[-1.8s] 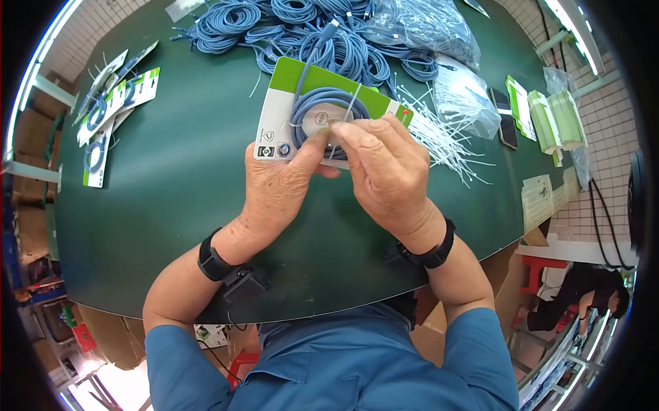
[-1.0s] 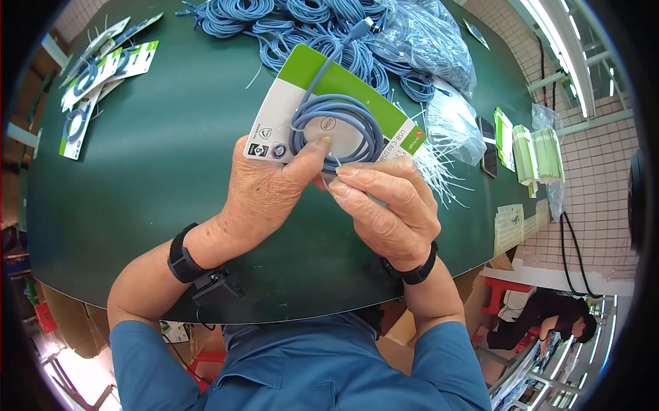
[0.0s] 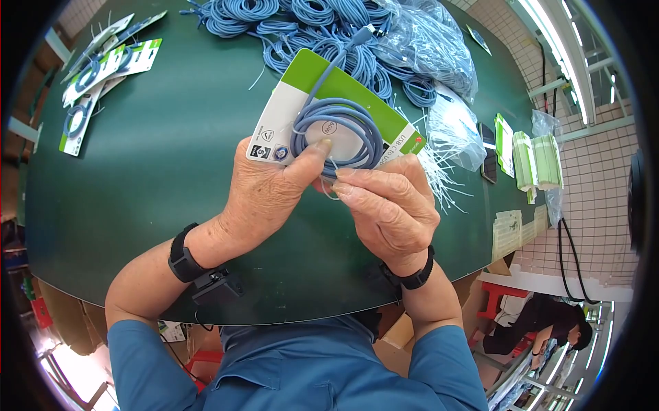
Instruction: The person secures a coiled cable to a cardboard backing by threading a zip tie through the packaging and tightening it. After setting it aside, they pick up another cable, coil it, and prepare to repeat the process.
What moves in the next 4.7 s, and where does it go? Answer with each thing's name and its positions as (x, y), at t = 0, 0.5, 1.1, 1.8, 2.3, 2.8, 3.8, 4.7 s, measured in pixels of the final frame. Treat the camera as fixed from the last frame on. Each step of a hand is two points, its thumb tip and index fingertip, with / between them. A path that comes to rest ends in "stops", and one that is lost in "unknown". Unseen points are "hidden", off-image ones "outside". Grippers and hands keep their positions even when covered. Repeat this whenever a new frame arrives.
green and white packaging card: (334, 123) (339, 128) (342, 130) (354, 145) (365, 170) (362, 172) (336, 139) (341, 174)
coiled blue USB cable: (337, 136) (344, 141) (338, 142) (337, 148) (347, 174) (354, 172) (326, 153) (324, 182)
white zip tie: (333, 180) (335, 189) (330, 182) (332, 186) (340, 209) (345, 206) (323, 179) (327, 195)
left hand: (328, 145)/(326, 123) (331, 155)/(331, 139) (330, 153)/(328, 137) (335, 151)/(331, 121) (344, 176)/(342, 138) (354, 186)/(347, 144) (327, 169)/(323, 141) (303, 182)/(331, 139)
right hand: (339, 189)/(340, 185) (345, 175)/(343, 171) (343, 183)/(339, 174) (432, 123)/(425, 111) (378, 205)/(363, 172) (355, 200)/(360, 142) (394, 149)/(391, 137) (357, 172)/(362, 145)

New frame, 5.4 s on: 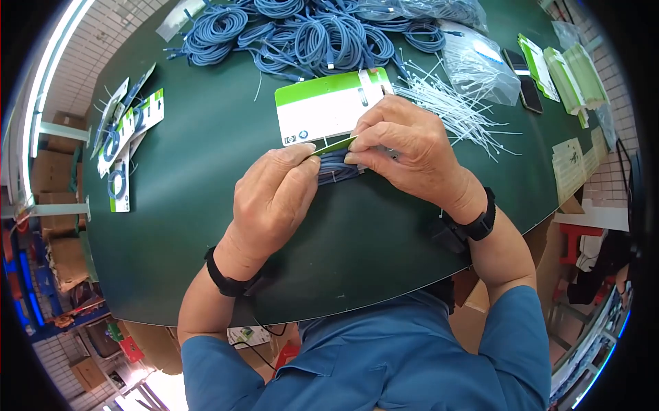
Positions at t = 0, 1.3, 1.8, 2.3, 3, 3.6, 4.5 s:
green and white packaging card: (338, 160) (370, 166) (396, 166) (389, 172) (389, 173) (390, 173) (387, 181)
coiled blue USB cable: (336, 170) (354, 178) (382, 175) (370, 181) (369, 180) (372, 181) (372, 188)
white zip tie: (335, 176) (350, 146) (379, 146) (362, 153) (362, 152) (365, 151) (365, 161)
white zip tie: hidden hidden hidden hidden hidden (418, 86) (370, 123)
left hand: (311, 168)/(314, 159) (324, 177)/(328, 177) (351, 172)/(354, 173) (340, 181)/(344, 178) (341, 181)/(341, 181) (342, 181)/(345, 179) (348, 188)/(348, 186)
right hand: (355, 158)/(361, 146) (430, 108)/(432, 103) (433, 89)/(432, 87) (433, 99)/(435, 95) (435, 85)/(438, 84) (416, 82)/(416, 88) (365, 131)/(366, 129)

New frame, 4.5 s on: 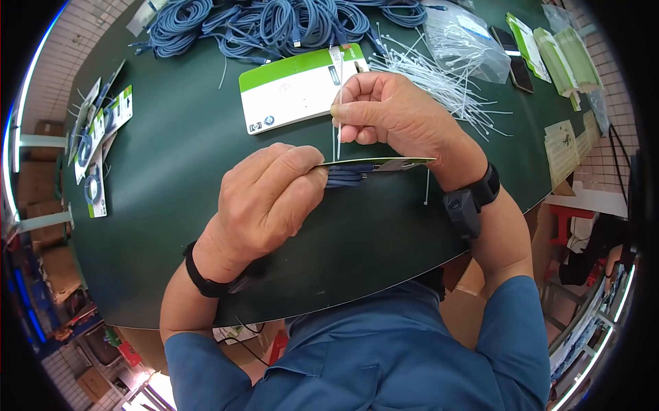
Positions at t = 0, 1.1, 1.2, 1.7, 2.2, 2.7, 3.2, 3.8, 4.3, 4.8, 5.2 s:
green and white packaging card: (360, 167) (367, 170) (367, 173) (367, 174) (343, 178) (329, 176) (335, 182) (339, 189) stops
coiled blue USB cable: (343, 177) (351, 180) (351, 183) (352, 186) (325, 187) (322, 176) (326, 184) (331, 187) (337, 190) stops
white zip tie: (334, 146) hidden hidden hidden (337, 206) (334, 194) (340, 205) (347, 209) (351, 212) stops
white zip tie: (340, 103) (338, 171) (339, 174) (341, 178) (316, 142) (309, 135) (316, 141) (313, 140) (312, 138) (319, 134) (311, 129)
left hand: (316, 178)/(314, 177) (321, 179)/(317, 181) (320, 181)/(317, 181) (317, 182)/(315, 187) (302, 175)/(298, 159) (299, 166)/(293, 151) (305, 169)/(304, 158) (313, 172)/(312, 162) (318, 177)/(318, 167) stops
right hand: (334, 111)/(336, 109) (329, 141)/(316, 144) (327, 143)/(315, 148) (326, 156)/(313, 153) (353, 120)/(339, 85) (325, 163)/(311, 135) (324, 155)/(318, 137) (316, 135)/(319, 133) (316, 134)/(313, 127) (308, 114)/(318, 112) (311, 127)/(309, 116)

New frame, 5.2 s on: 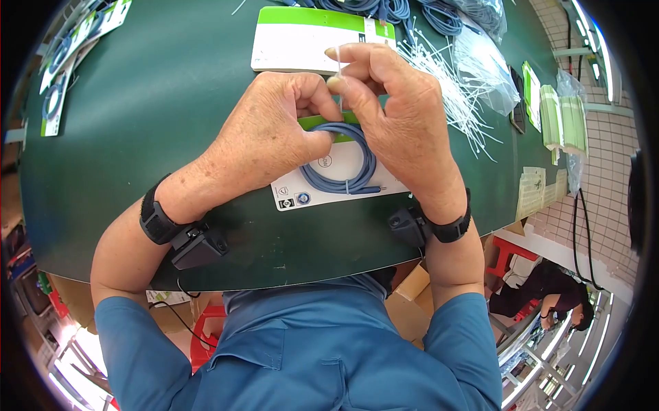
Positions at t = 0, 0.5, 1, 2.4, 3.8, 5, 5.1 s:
green and white packaging card: (342, 159) (342, 157) (341, 156) (327, 138) (350, 109) (354, 155) (356, 159)
coiled blue USB cable: (338, 158) (333, 158) (333, 156) (322, 137) (321, 114) (331, 153) (342, 159)
white zip tie: (347, 186) (343, 184) (343, 182) (334, 169) (336, 152) (333, 168) (334, 160)
white zip tie: (340, 80) (359, 117) (368, 147) (342, 101) (312, 81) (341, 124) (342, 126)
left hand: (323, 139)/(325, 126) (320, 137)/(332, 124) (318, 134)/(334, 124) (307, 116)/(323, 101) (294, 89)/(322, 73) (309, 149)/(364, 121) (318, 162)/(369, 132)
right hand: (341, 78)/(343, 67) (354, 128)/(334, 111) (367, 143)/(342, 131) (351, 124)/(345, 119) (434, 61)/(456, 26) (361, 102)/(376, 100) (360, 104)/(373, 101)

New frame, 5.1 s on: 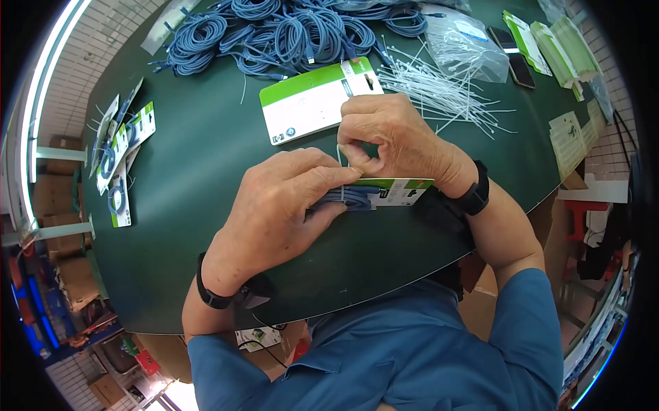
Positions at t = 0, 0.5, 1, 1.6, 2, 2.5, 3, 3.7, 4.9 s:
green and white packaging card: (360, 193) (358, 193) (290, 103) (316, 116) (311, 123) (311, 140) (314, 127) (329, 109) (334, 100)
coiled blue USB cable: (346, 198) (351, 201) (283, 135) (316, 143) (316, 153) (317, 168) (324, 157) (336, 129) (339, 121)
white zip tie: (340, 201) (329, 169) (317, 136) (352, 134) hidden hidden hidden hidden hidden
white zip tie: (341, 173) (338, 165) (243, 128) hidden hidden hidden hidden hidden (304, 124)
left hand: (333, 205)/(356, 173) (332, 198)/(347, 180) (273, 127)/(260, 104) (291, 131)/(296, 114) (302, 124)/(276, 89) (312, 143)/(308, 127) (306, 140)/(303, 127) (310, 163)/(318, 136) (349, 174)/(348, 155)
right hand: (353, 148)/(359, 143) (353, 150)/(357, 146) (361, 92)/(345, 84) (340, 108)/(317, 114) (333, 114)/(312, 122) (322, 138)/(305, 140) (333, 124)/(318, 125) (348, 93)/(331, 95) (360, 81)/(339, 83)

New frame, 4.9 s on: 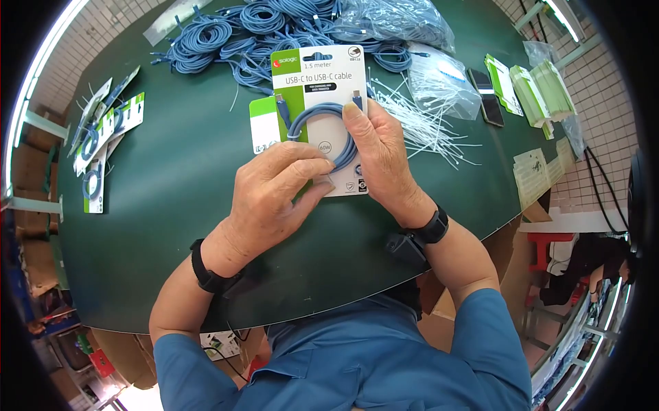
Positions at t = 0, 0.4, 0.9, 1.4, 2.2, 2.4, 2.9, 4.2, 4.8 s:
green and white packaging card: (322, 119) (323, 127) (321, 131) (328, 121) (313, 122) (303, 153) (297, 149) (253, 112) (278, 124)
coiled blue USB cable: (323, 138) (322, 140) (321, 141) (327, 135) (305, 141) (294, 161) (303, 151) (271, 124) hidden
white zip tie: (292, 137) (293, 140) (294, 141) (299, 132) (289, 123) hidden hidden (292, 71) (280, 54)
left hand: (325, 186)/(328, 167) (327, 183)/(328, 175) (315, 182)/(322, 175) (312, 181)/(322, 160) (285, 156)/(280, 131) (272, 170)/(261, 140) (279, 155)/(241, 87) (243, 139)/(235, 99) (280, 153)/(269, 118)
right hand: (347, 106)/(327, 106) (343, 110)/(323, 113) (340, 111)/(325, 122) (348, 106)/(332, 112) (377, 91)/(398, 53) (338, 140)/(362, 88) (325, 147)/(330, 121) (392, 123)/(393, 122) (392, 106)/(396, 104)

